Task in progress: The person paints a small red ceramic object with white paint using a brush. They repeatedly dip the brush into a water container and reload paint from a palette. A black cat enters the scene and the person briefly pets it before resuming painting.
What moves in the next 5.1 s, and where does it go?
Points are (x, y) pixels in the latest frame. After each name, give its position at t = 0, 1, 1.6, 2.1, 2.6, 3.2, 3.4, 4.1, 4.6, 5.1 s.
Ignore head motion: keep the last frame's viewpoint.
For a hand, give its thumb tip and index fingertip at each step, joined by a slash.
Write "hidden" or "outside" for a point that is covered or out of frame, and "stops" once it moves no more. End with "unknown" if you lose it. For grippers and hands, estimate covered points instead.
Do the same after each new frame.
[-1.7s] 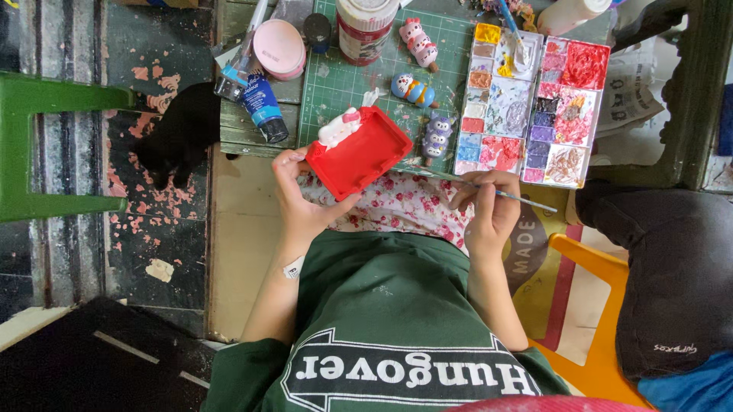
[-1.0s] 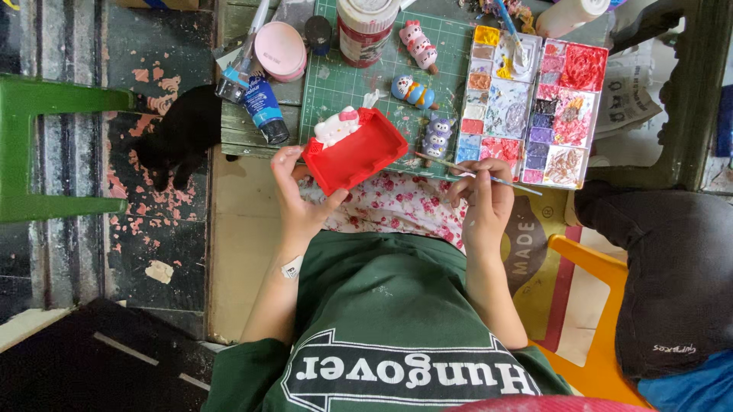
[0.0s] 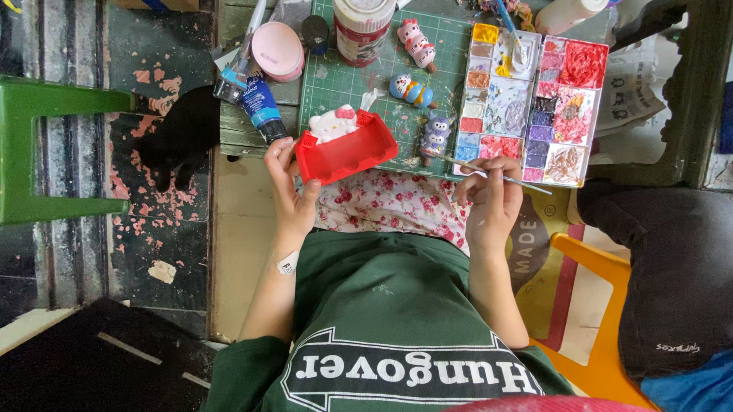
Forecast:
red ceramic tray with white cat figure: (346, 147) (326, 192) (319, 208) (331, 200) (342, 200) (352, 200) (355, 200) (364, 194) (367, 196) (346, 203)
thin blue-handled paintbrush: (490, 174) (498, 178) (490, 179) (486, 182) (482, 181) (466, 201) (465, 204) (469, 201) (463, 202) (502, 196)
left hand: (317, 183)/(285, 138) (261, 190)/(281, 156) (254, 194)/(284, 159) (279, 176)/(294, 151) (294, 193)/(293, 154) (316, 210)/(299, 164) (323, 212)/(301, 168) (341, 218)/(312, 173) (346, 222)/(315, 176) (282, 184)/(314, 158)
right hand: (499, 171)/(491, 166) (506, 176)/(499, 173) (502, 177)/(496, 174) (491, 179)/(482, 175) (497, 176)/(490, 176) (447, 198)/(453, 195) (448, 198)/(450, 198) (452, 197)/(460, 192) (445, 196)/(454, 192) (494, 185)/(490, 183)

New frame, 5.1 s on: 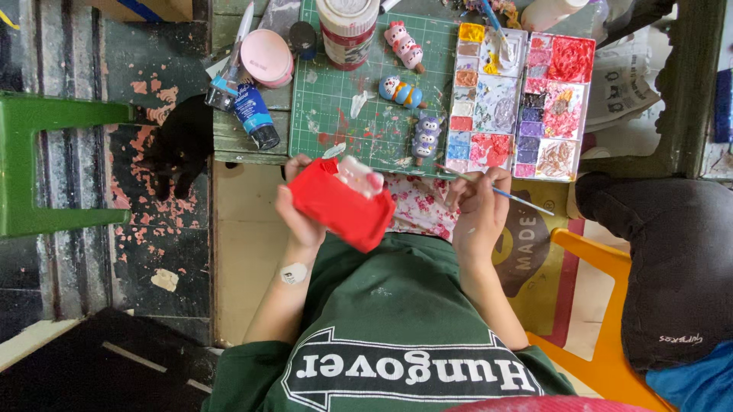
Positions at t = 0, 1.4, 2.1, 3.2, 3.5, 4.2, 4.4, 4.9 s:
red ceramic tray with white cat figure: (341, 203) (344, 216) (342, 215) (342, 193) (342, 189) (346, 190) (352, 199) (358, 209)
thin blue-handled paintbrush: (495, 190) (448, 219) (452, 220) (607, 96) (607, 100) (604, 161) (513, 187) (483, 213)
left hand: (276, 186)/(308, 160) (319, 166)/(365, 157) (320, 163)/(366, 158) (306, 166)/(338, 158) (308, 163)/(339, 153) (317, 159)/(347, 158) (325, 164)/(356, 165) (331, 166)/(366, 171)
right hand: (487, 179)/(483, 177) (414, 223)/(416, 217) (422, 217)/(423, 211) (607, 73)/(599, 80) (596, 81)/(590, 78) (569, 135)/(562, 140) (492, 182)/(483, 184) (449, 203)/(445, 199)

